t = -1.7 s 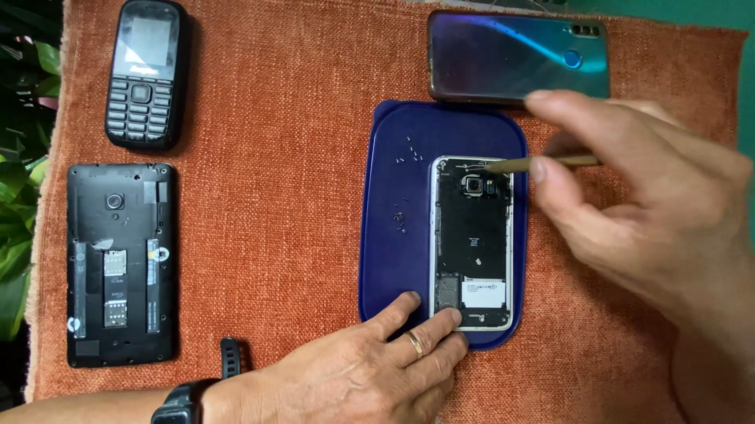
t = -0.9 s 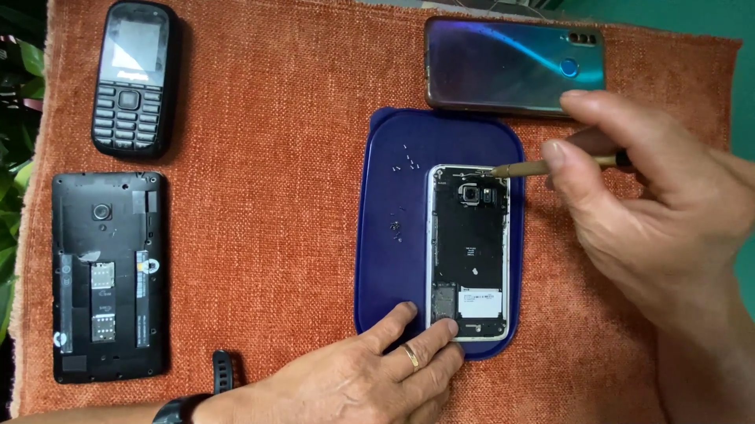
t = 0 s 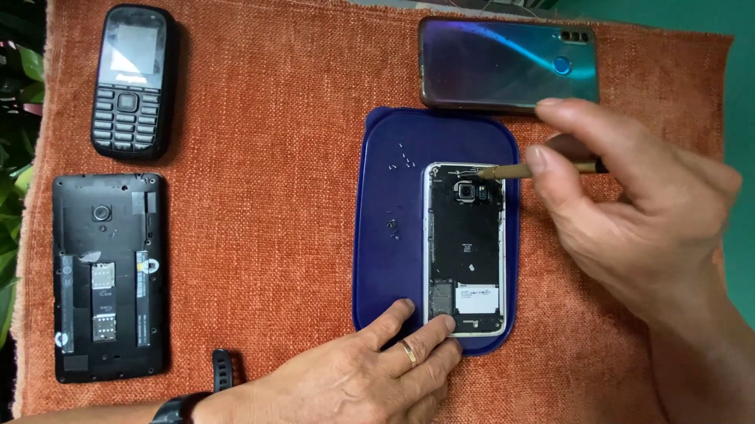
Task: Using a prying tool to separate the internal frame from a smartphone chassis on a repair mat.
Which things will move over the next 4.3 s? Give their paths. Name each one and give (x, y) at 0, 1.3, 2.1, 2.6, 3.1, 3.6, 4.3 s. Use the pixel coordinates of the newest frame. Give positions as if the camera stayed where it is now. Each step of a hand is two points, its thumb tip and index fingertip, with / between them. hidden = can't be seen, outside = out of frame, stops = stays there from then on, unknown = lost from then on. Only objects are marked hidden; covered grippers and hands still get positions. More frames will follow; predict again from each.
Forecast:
slim brown pointed screwdriver tool: (543, 168) (515, 137) (512, 137) (515, 138) (515, 139) (504, 144) (490, 151)
right hand: (539, 136)/(550, 107) (504, 97)/(481, 61) (504, 98)/(477, 66) (504, 98)/(478, 68) (501, 99)/(478, 70) (483, 151)/(432, 108) (475, 132)/(461, 98)

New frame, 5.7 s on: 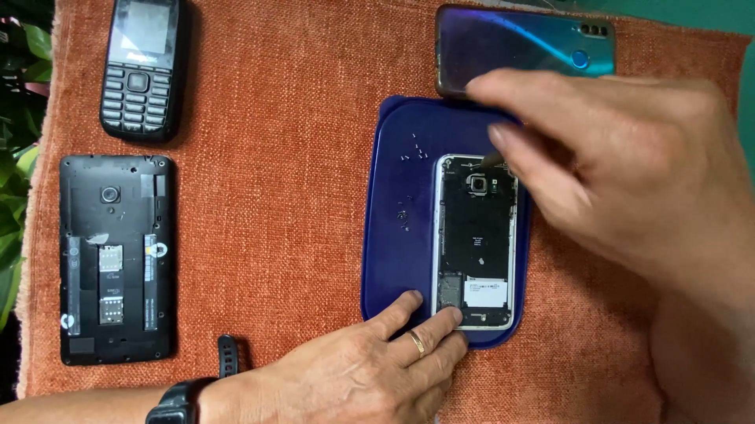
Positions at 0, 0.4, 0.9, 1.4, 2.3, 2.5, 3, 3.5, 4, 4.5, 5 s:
slim brown pointed screwdriver tool: (505, 146) (515, 140) (521, 145) (517, 153) (508, 147) (507, 146) (514, 144) (500, 150) (521, 148) (519, 149) (508, 149)
right hand: (504, 118)/(477, 92) (499, 115)/(483, 82) (508, 126)/(486, 88) (508, 145)/(470, 106) (506, 124)/(470, 104) (499, 120)/(468, 101) (503, 127)/(466, 99) (500, 134)/(464, 115) (511, 109)/(493, 88) (540, 120)/(485, 92) (504, 118)/(473, 103)

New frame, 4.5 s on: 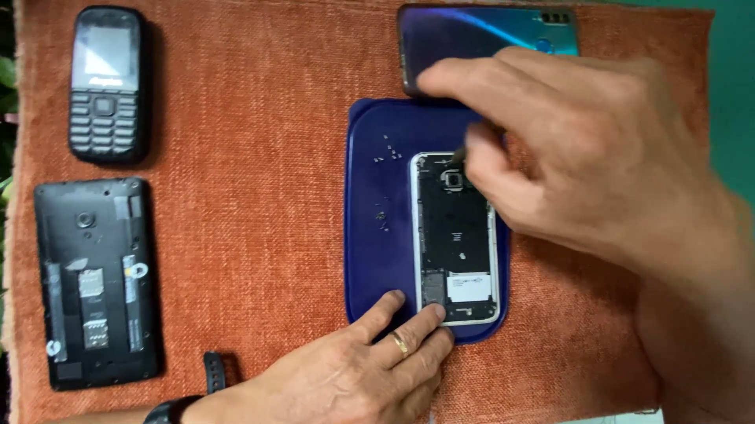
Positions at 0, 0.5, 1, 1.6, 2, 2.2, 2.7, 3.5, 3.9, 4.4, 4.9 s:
slim brown pointed screwdriver tool: (474, 141) (464, 142) (471, 138) (471, 137) (473, 139) (460, 149) (464, 141) (468, 143) (476, 142) (473, 144) (464, 156)
left hand: (423, 387)/(436, 373) (428, 402)/(433, 371) (427, 401)/(430, 370) (425, 396)/(431, 369) (427, 406)/(431, 373) (424, 397)/(432, 372) stops
right hand: (492, 112)/(435, 88) (458, 112)/(425, 100) (454, 116)/(429, 99) (450, 115)/(432, 99) (454, 124)/(437, 94) (458, 143)/(417, 121) (442, 119)/(425, 103) (454, 138)/(430, 110) (461, 122)/(445, 100) (461, 139)/(426, 114) (467, 148)/(422, 124)

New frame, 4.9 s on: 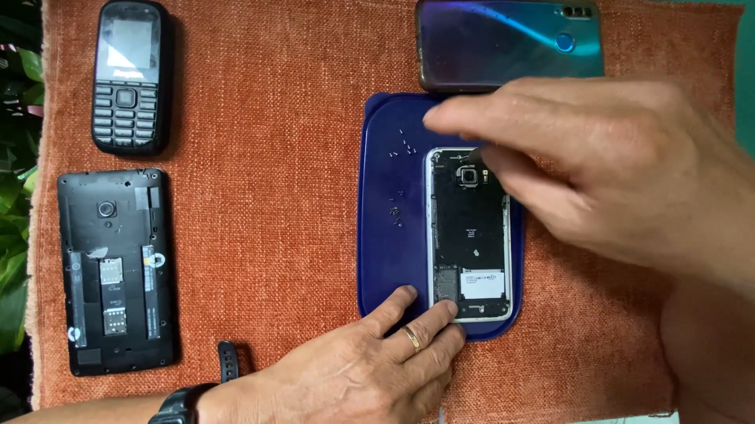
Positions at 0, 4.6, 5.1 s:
slim brown pointed screwdriver tool: (481, 148) (438, 126) (464, 142)
left hand: (437, 392)/(448, 368) (426, 383)/(450, 343) (444, 408)/(454, 345)
right hand: (484, 141)/(439, 116) (636, 248)/(638, 237) (549, 162)/(550, 141)

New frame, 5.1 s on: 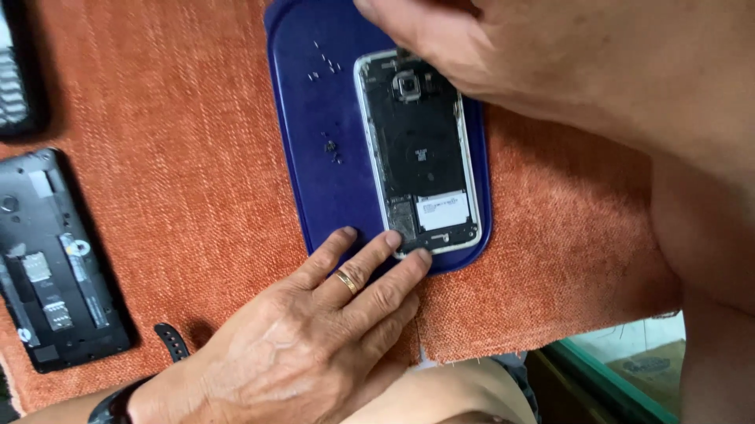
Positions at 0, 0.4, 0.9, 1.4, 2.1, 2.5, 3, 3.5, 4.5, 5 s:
slim brown pointed screwdriver tool: (403, 47) (407, 37) (413, 15) (399, 15) (399, 26) (388, 27) (398, 15) (383, 26) (379, 37) (403, 28)
left hand: (415, 356)/(421, 288) (409, 342)/(414, 303) (399, 338)/(417, 302) (399, 333)/(414, 300) (395, 331)/(412, 302) (396, 331)/(408, 297) (405, 345)/(410, 298) stops

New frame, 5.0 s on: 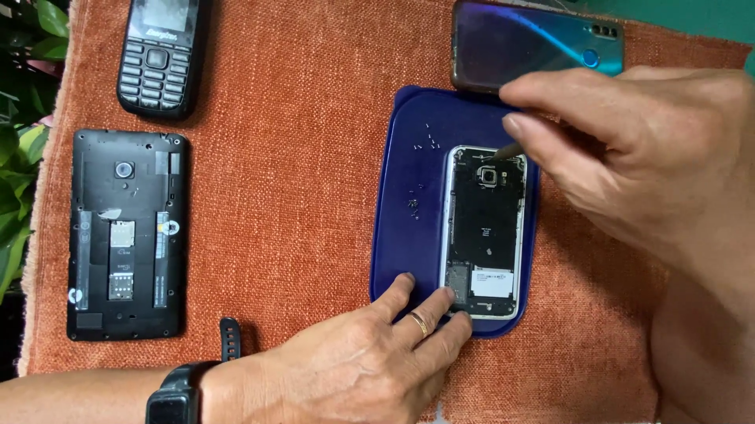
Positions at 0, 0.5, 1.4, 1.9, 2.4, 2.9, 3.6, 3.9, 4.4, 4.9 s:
right hand: (509, 103)/(507, 96) (527, 121)/(491, 101) (520, 134)/(482, 114) (523, 122)/(488, 104) (508, 114)/(509, 91) (514, 119)/(498, 89) (557, 118)/(508, 80) (526, 117)/(507, 93) (536, 120)/(505, 88) (533, 131)/(486, 97)

